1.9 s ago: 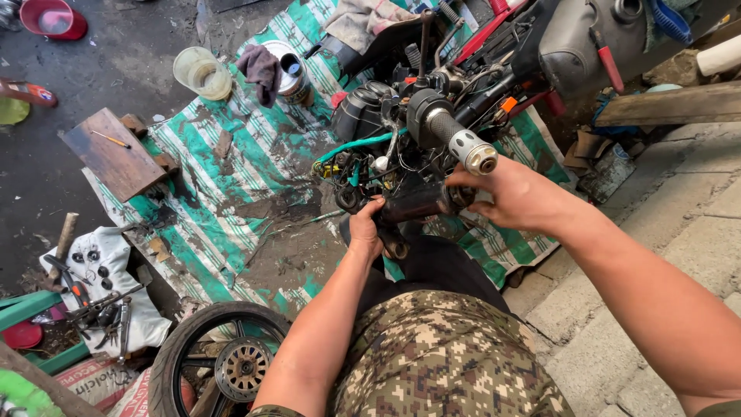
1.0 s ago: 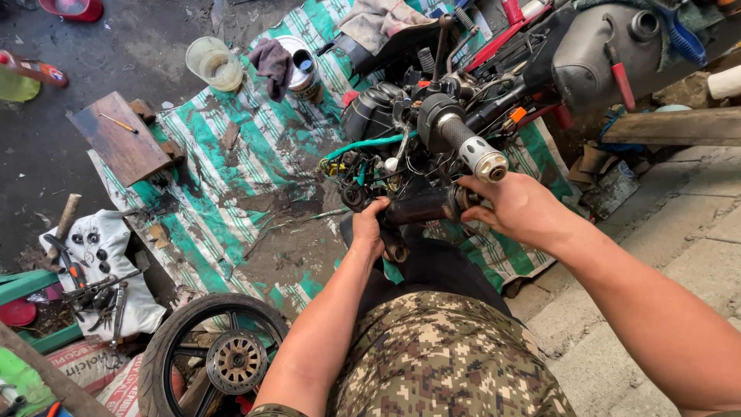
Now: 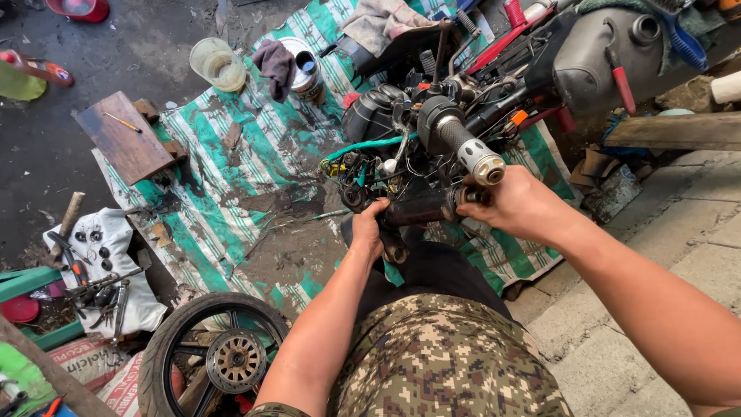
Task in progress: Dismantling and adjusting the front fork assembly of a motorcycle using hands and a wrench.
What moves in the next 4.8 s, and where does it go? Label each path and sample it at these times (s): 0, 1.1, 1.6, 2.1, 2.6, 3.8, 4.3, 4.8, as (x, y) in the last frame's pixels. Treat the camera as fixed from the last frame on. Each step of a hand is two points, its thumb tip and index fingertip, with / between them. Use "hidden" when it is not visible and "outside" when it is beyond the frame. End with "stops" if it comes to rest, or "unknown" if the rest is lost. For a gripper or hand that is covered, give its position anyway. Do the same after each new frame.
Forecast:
right hand: (463, 209)/(469, 195) (462, 216)/(466, 190) (471, 227)/(462, 195) (481, 223)/(460, 191) (477, 218)/(458, 199) (467, 215)/(453, 191) (466, 217)/(461, 190) (466, 217)/(464, 193)

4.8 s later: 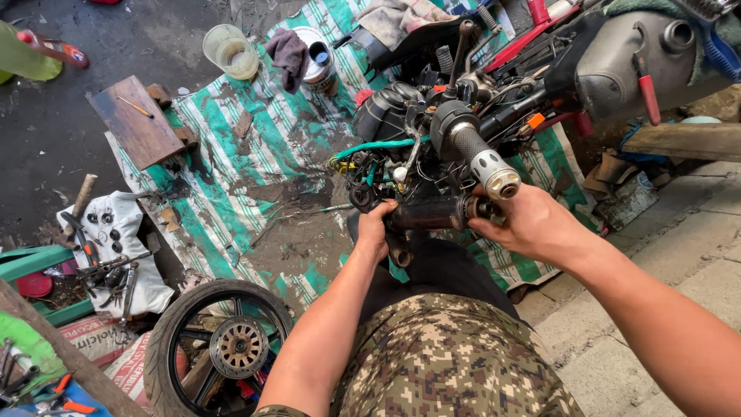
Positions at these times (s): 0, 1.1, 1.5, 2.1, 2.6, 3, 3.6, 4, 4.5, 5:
right hand: (478, 225)/(477, 200) (485, 228)/(474, 203) (479, 223)/(488, 206) (489, 228)/(474, 201) (486, 225)/(477, 201) (470, 222)/(484, 204) (481, 229)/(475, 203) (473, 225)/(479, 202) (473, 226)/(484, 209) (474, 224)/(488, 213)

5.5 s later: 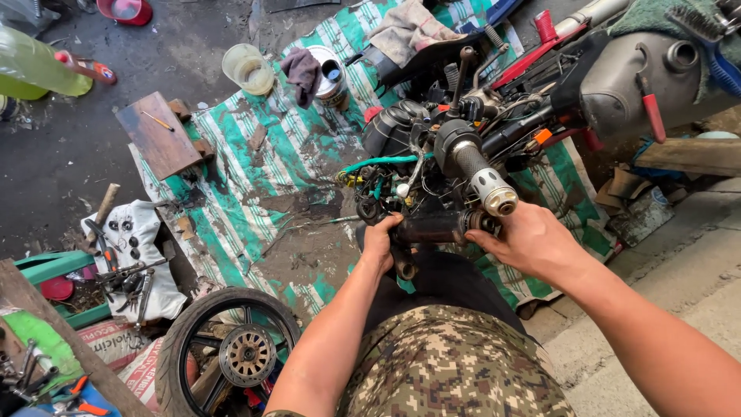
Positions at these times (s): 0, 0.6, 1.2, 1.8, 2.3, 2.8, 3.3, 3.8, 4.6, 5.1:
metal lock nut: (491, 225) (491, 224) (573, 178) (690, 89) (706, 64) (708, 50) hidden hidden hidden hidden
threaded bearing race ring: (464, 226) (464, 226) (464, 226) (464, 226) (464, 226) (464, 226) (464, 226) (471, 222) (495, 226) (501, 225)
left hand: (405, 217)/(403, 214) (406, 216)/(404, 212) (399, 214)/(403, 211) (397, 216)/(400, 212) (393, 216)/(399, 213) (399, 217)/(400, 212) (402, 215)/(399, 211) (391, 210)/(396, 208) stops
right hand: (474, 239)/(488, 223) (471, 232)/(501, 236) (568, 198)/(570, 168) (686, 98)/(701, 85) (695, 72)/(719, 62) (697, 58)/(732, 44) (528, 214)/(531, 199) (476, 228)/(478, 203) (479, 230)/(483, 209) (480, 228)/(483, 202)

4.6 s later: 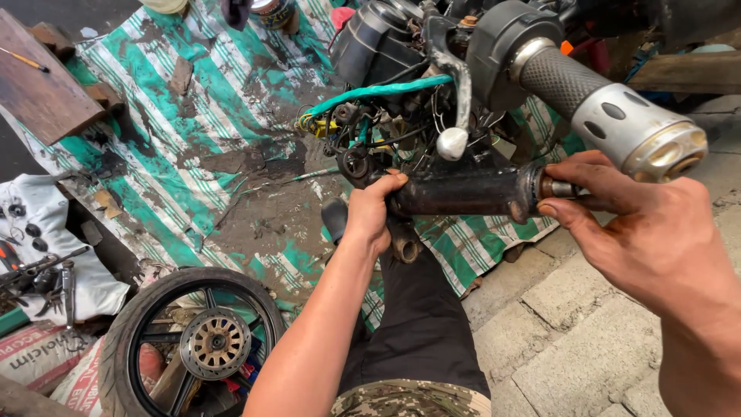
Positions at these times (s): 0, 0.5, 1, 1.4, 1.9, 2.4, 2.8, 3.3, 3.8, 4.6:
threaded bearing race ring: (536, 190) (544, 187) (551, 189) (549, 190) (559, 192) (564, 196) (565, 193) (561, 193) (560, 193) (550, 196)
left hand: (396, 180)/(400, 175) (395, 177)/(399, 172) (396, 176)/(400, 171) (395, 179)/(399, 175) (368, 161)/(398, 173) (375, 166)/(399, 176) (377, 166)/(400, 176) (401, 182)/(402, 175) stops

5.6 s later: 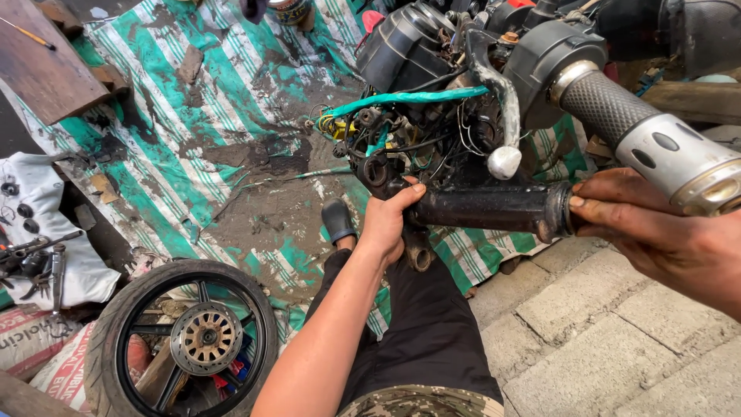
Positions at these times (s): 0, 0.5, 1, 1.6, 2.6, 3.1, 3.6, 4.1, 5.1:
threaded bearing race ring: (564, 210) (562, 211) (559, 210) (550, 210) (549, 207) (549, 207) (549, 206) (546, 208) (543, 205)
right hand: (603, 228)/(581, 206) (585, 237)/(584, 200) (577, 233)/(589, 217) (574, 234)/(565, 195) (565, 222)/(577, 200) (573, 224)/(573, 196) (568, 224)/(576, 203) (591, 221)/(560, 194) (562, 217)/(570, 192)

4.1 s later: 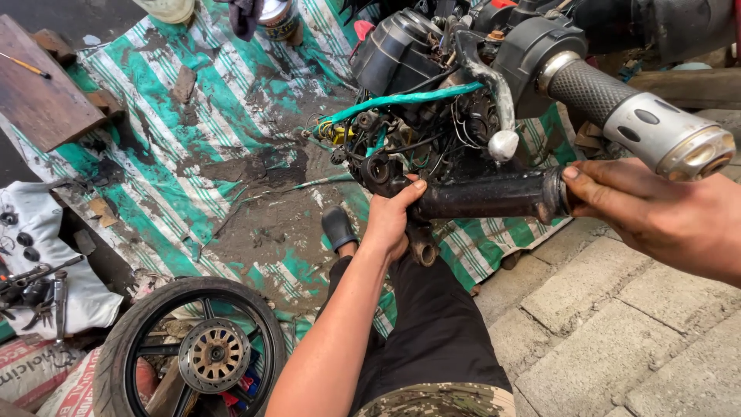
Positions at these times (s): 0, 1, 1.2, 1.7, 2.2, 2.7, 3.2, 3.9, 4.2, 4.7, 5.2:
right hand: (605, 200)/(573, 175) (576, 198)/(582, 173) (577, 200)/(585, 173) (582, 205)/(582, 171) (577, 203)/(582, 177) (579, 203)/(581, 175) (591, 203)/(572, 156) (587, 197)/(574, 162) (602, 202)/(577, 158) (594, 201)/(576, 161) (568, 198)/(584, 187)

